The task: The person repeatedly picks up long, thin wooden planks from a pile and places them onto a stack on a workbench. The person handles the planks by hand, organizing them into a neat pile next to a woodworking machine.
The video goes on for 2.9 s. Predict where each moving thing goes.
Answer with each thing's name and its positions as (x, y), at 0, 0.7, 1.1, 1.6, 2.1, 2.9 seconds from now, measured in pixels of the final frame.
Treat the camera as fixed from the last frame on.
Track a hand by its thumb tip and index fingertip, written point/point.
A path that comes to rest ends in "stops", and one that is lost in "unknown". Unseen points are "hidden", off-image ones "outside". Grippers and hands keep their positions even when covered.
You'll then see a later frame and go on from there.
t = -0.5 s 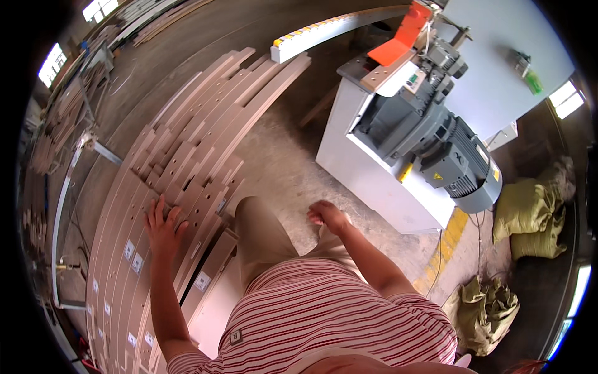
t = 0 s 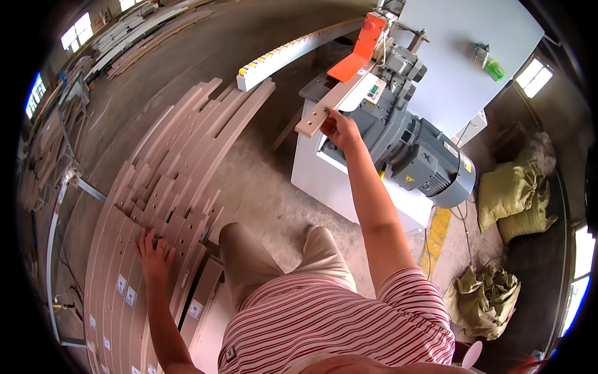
long wooden plank with drilled holes and label: (336, 97) (307, 130) (272, 172) (208, 258) (180, 298) (177, 290)
left hand: (169, 250)/(163, 243) (212, 240)/(205, 222) (253, 233)/(232, 205) (168, 346)/(155, 331) (165, 357)/(143, 367) (146, 235)/(129, 227)
right hand: (331, 110)/(325, 114) (298, 152)/(292, 157) (271, 192)/(268, 196) (284, 149)/(277, 147) (203, 231)/(200, 237) (299, 234)/(299, 237)

